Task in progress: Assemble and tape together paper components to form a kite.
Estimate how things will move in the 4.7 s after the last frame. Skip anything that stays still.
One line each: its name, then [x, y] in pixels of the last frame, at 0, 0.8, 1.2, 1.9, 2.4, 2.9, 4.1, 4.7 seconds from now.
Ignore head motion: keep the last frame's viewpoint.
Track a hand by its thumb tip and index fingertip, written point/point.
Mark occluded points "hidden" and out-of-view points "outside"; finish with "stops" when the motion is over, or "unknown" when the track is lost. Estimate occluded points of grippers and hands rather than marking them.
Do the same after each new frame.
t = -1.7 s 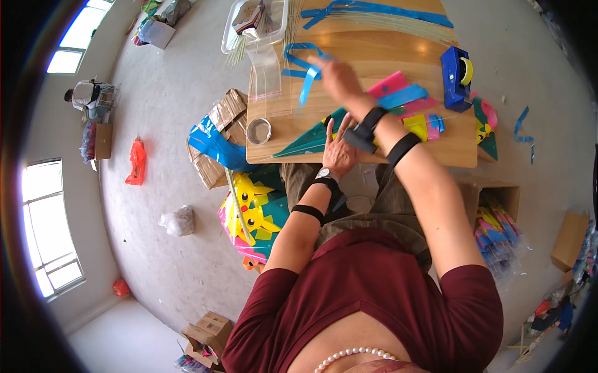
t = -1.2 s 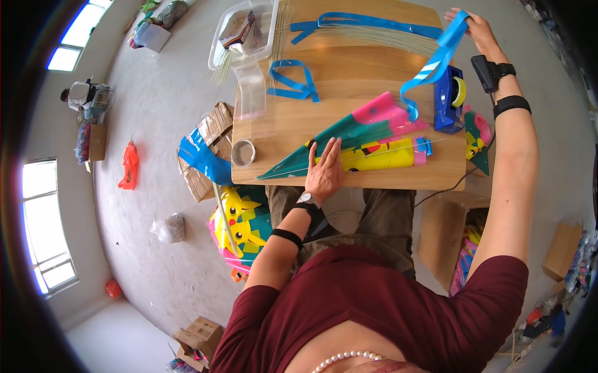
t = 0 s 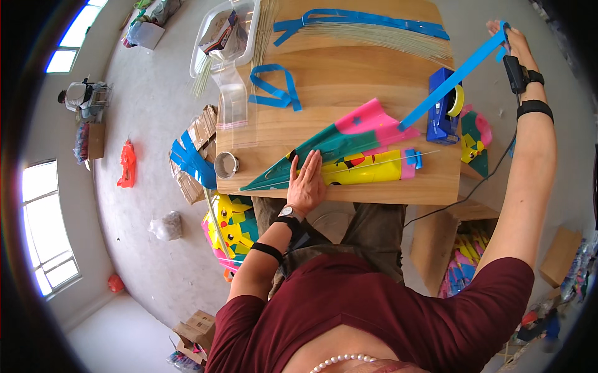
colorful Pikachu kite: [344, 157] [343, 153] [357, 155] [343, 148] [337, 153] [337, 153] [333, 156] [344, 151]
long blue ribbon tail: [455, 79] [460, 95] [349, 138] [334, 142] [332, 142] [333, 142] [333, 144] [349, 140]
left hand: [317, 179]/[320, 156] [321, 174]/[322, 151] [325, 174]/[322, 153] [328, 169]/[323, 149] [326, 177]/[320, 152] stops
right hand: [500, 21]/[492, 18] [513, 46]/[502, 20] [305, 157]/[294, 135] [274, 161]/[268, 148] [266, 168]/[257, 157] [264, 169]/[257, 160] [264, 170]/[254, 160] [283, 138]/[267, 126]

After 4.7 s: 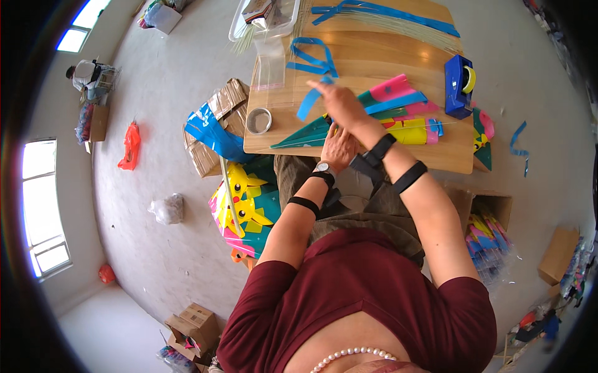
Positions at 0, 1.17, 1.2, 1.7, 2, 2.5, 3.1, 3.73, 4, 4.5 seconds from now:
colorful Pikachu kite: [372, 121] [365, 123] [365, 123] [365, 123] [367, 122] [361, 120] [355, 120] stops
left hand: [352, 144]/[357, 124] [355, 141]/[355, 122] [355, 141]/[355, 122] [355, 141]/[354, 121] [356, 141]/[354, 121] [354, 140]/[354, 119] [337, 138]/[345, 121] [334, 132]/[343, 118] [332, 124]/[335, 112] [328, 116]/[321, 102]
right hand: [324, 95]/[310, 83] [391, 95]/[391, 83] [392, 96]/[391, 84] [393, 101]/[393, 89] [397, 99]/[398, 84] [366, 131]/[361, 113] [364, 130]/[360, 113] stops

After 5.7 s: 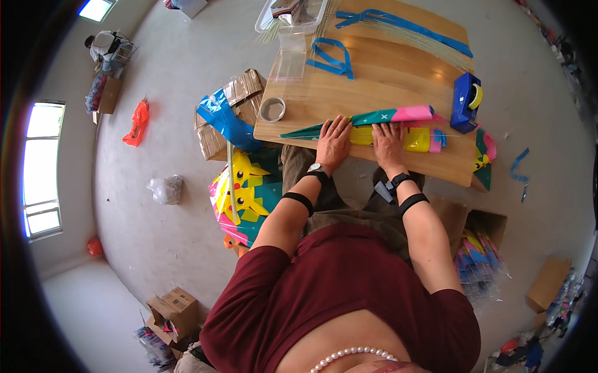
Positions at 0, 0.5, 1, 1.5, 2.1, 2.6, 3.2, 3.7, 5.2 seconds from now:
colorful Pikachu kite: [363, 129] [367, 128] [368, 128] [368, 126] [368, 132] [369, 133] [369, 134] [368, 133] [408, 157]
right hand: [374, 132]/[375, 121] [388, 133]/[391, 117] [376, 139]/[382, 121] [375, 139]/[385, 124] [375, 142]/[385, 134] [388, 151]/[402, 137] [413, 157]/[422, 141] [406, 160]/[418, 140] [423, 174]/[423, 174]

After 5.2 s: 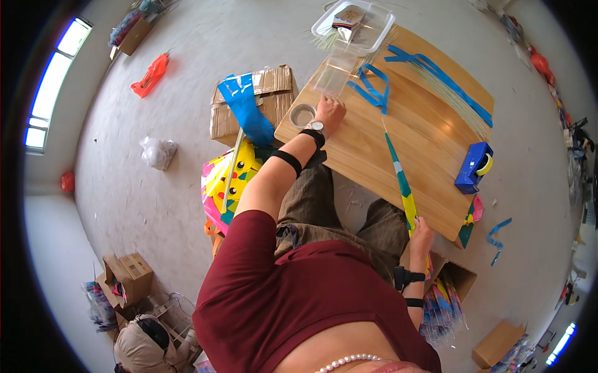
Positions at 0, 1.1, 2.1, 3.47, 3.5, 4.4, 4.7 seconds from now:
colorful Pikachu kite: [408, 200] [404, 210] [398, 244] [401, 232] [401, 232] [409, 239] [412, 208]
clear plastic sleeve: [336, 73] [341, 65] [390, 129] [392, 128] [391, 128] [433, 158] [440, 149]
left hand: [335, 112]/[334, 108] [333, 99]/[336, 97] [384, 163]/[383, 160] [392, 171]/[394, 157] [392, 170]/[393, 156] [414, 213]/[423, 210] [419, 206]/[427, 201]
right hand: [417, 220]/[417, 220] [412, 231]/[412, 232] [404, 263]/[406, 265] [406, 248]/[409, 252] [407, 247]/[409, 252] [407, 257]/[407, 260] [416, 211]/[420, 214]

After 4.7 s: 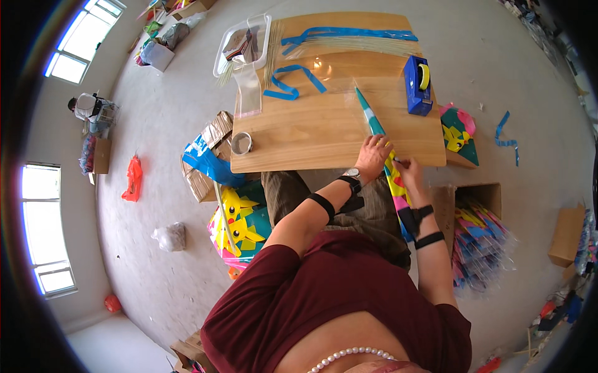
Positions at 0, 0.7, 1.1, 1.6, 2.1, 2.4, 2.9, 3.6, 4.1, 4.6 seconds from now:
colorful Pikachu kite: [389, 160] [368, 148] [365, 137] [355, 121] [354, 124] [353, 124] [349, 119] [350, 111] [348, 110] [346, 98]
clear plastic sleeve: [360, 93] [335, 89] [337, 90] [340, 85] [342, 89] [340, 89] [341, 92] [346, 97] stops
left hand: [386, 154]/[390, 146] [367, 148]/[369, 140] [375, 156]/[376, 152] [372, 164]/[373, 158] [366, 161]/[367, 156] [365, 160]/[366, 154] [361, 161]/[361, 158] [362, 174]/[365, 163] stops
right hand: [393, 160]/[400, 161] [388, 190]/[388, 191] [387, 173]/[387, 173] [376, 165]/[378, 166] [372, 199]/[372, 192] [365, 207]/[362, 197] [362, 201]/[359, 197] [362, 183]/[359, 179] [357, 196]/[359, 193] [362, 172]/[369, 157]

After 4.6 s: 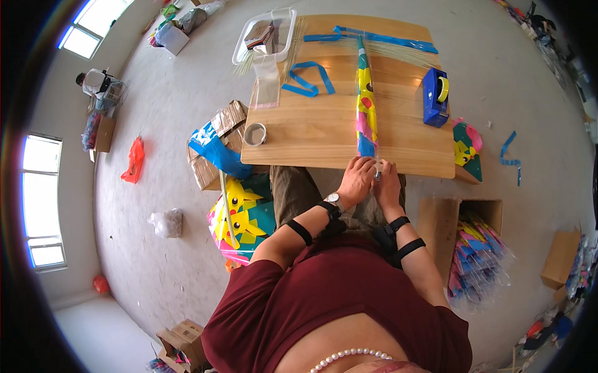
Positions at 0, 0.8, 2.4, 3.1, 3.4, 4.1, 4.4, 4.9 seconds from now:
colorful Pikachu kite: [366, 101] [365, 102] [363, 110] stops
clear plastic sleeve: [366, 97] [366, 109] [363, 117] stops
left hand: [371, 178]/[376, 166] [374, 149]/[373, 127] [373, 193]/[369, 188] [330, 204]/[329, 202] [323, 202]/[323, 199] [337, 194]/[339, 177] [332, 189]/[329, 175] [352, 186]/[354, 182]
right hand: [374, 176]/[382, 161] [381, 173]/[378, 174] [372, 180]/[370, 182] stops

